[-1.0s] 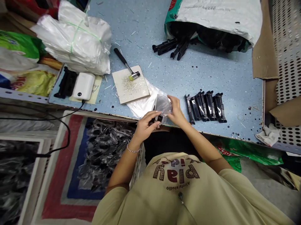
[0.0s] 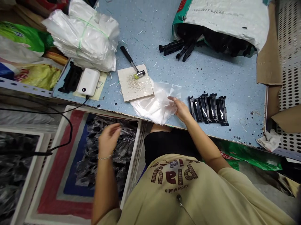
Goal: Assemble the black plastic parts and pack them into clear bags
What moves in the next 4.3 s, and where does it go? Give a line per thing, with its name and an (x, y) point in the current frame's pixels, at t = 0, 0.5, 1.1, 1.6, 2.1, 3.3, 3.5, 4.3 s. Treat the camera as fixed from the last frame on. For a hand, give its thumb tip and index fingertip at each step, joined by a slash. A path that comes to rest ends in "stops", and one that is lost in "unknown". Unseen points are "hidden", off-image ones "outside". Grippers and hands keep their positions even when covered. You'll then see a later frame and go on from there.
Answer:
black plastic folding stand: (193, 109) (193, 109) (193, 109) (203, 101) (203, 114) hidden hidden hidden
black plastic folding stand: (203, 108) (203, 108) (203, 108) (203, 108) (203, 108) (188, 110) (191, 109) (189, 105)
clear plastic bag: (169, 97) (175, 104) (177, 104) (178, 107) (193, 108) hidden hidden hidden
left hand: (136, 124)/(136, 119) (176, 107)/(176, 104) (170, 102)/(168, 103) (171, 104)/(176, 99) (187, 116)/(202, 111) unknown
right hand: (173, 97)/(167, 98) (184, 95)/(172, 98) (188, 101)/(188, 100) (200, 113)/(202, 103) (207, 115)/(197, 117) (191, 114)/(186, 109) (196, 117)/(188, 118) (192, 113)/(187, 115)

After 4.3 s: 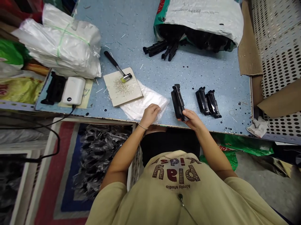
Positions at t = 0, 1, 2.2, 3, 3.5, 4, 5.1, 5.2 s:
black plastic folding stand: (178, 103) (177, 115) hidden hidden hidden hidden hidden hidden
black plastic folding stand: (202, 101) (202, 101) (202, 101) (202, 101) (197, 96) (204, 105) (183, 109) (184, 107)
clear plastic bag: (159, 106) (171, 112) hidden hidden hidden hidden hidden hidden
clear plastic bag: hidden hidden (174, 103) (178, 104) (179, 104) (195, 97) (184, 107) (185, 106)
left hand: (160, 109)/(161, 112) (163, 114)/(170, 103) unknown
right hand: (181, 111)/(178, 112) (184, 115)/(177, 124) (171, 98)/(174, 99) (186, 102)/(186, 103) (192, 102)/(193, 98) (205, 111)/(208, 101) (191, 106)/(190, 99) (191, 105)/(188, 102)

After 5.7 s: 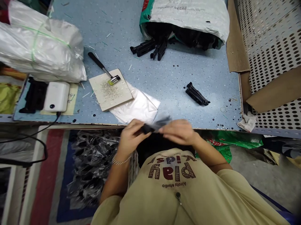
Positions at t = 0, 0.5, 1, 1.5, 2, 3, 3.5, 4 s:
black plastic folding stand: (153, 127) (103, 142) hidden hidden hidden hidden hidden hidden
black plastic folding stand: (197, 94) (180, 99) (184, 101) (164, 110) (158, 118) (128, 118) (112, 137) hidden
clear plastic bag: (159, 124) (103, 141) hidden hidden hidden hidden hidden hidden
clear plastic bag: hidden hidden hidden (146, 108) (145, 110) (142, 110) (113, 136) hidden
left hand: (148, 134)/(149, 127) (123, 137)/(120, 134) (148, 115)/(145, 116) (145, 111)/(145, 114) (139, 116)/(144, 110) (139, 127)/(141, 118) (120, 133)/(120, 132) (132, 132)/(131, 132)
right hand: (165, 127)/(161, 127) (184, 106)/(175, 101) (181, 112)/(185, 104) (175, 118)/(172, 118) (168, 119)/(161, 124) (155, 115)/(153, 112) (153, 112)/(149, 104) (149, 111)/(144, 103)

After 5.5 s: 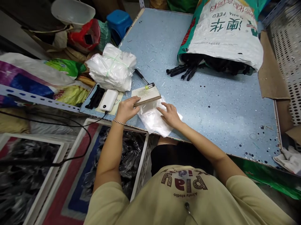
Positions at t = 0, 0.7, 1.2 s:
square beige board: (146, 95) (147, 100) (143, 102)
white and green woven sack: (223, 34) (223, 34) (243, 2)
left hand: (137, 107)/(141, 99) (150, 111)/(153, 104) (181, 71)/(180, 62)
right hand: (161, 115)/(157, 108) (187, 113)/(183, 111) (245, 65)/(245, 53)

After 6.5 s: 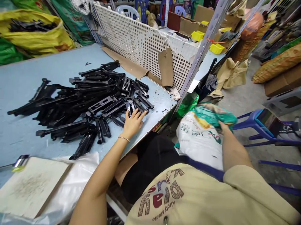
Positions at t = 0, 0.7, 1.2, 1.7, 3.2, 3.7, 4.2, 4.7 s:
black plastic folding stand: hidden hidden hidden (83, 142) (104, 139) (100, 140) (100, 136) (110, 139)
left hand: (141, 121)/(146, 112) (138, 119)/(144, 111) (123, 112)/(128, 104) (90, 148)/(87, 140) (115, 137)/(108, 126) (108, 135)/(109, 127) (105, 133)/(106, 128) (110, 139)/(101, 137)

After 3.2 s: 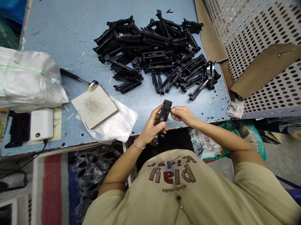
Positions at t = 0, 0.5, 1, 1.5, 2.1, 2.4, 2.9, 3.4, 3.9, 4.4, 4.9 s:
black plastic folding stand: (161, 122) (158, 120) (156, 113) (153, 112) stops
black plastic folding stand: (199, 89) (199, 89) (199, 89) (201, 88) (175, 112) (166, 111) (168, 115) (158, 102) (154, 112) (142, 113) (148, 115)
left hand: (165, 121)/(161, 103) (161, 116)/(161, 103) (157, 108)/(156, 100) (151, 110)/(145, 103) (175, 112)/(177, 114) (167, 106)/(169, 109) (170, 104)/(172, 111) unknown
right hand: (169, 109)/(174, 116) (167, 113)/(177, 112) (159, 131)/(166, 131) (197, 91)/(203, 88) (182, 106)/(184, 106) (174, 105)/(173, 115) (166, 133)/(178, 128) (166, 121)/(173, 131) (163, 124)/(174, 134) (154, 128)/(161, 133) (192, 90)/(189, 85)

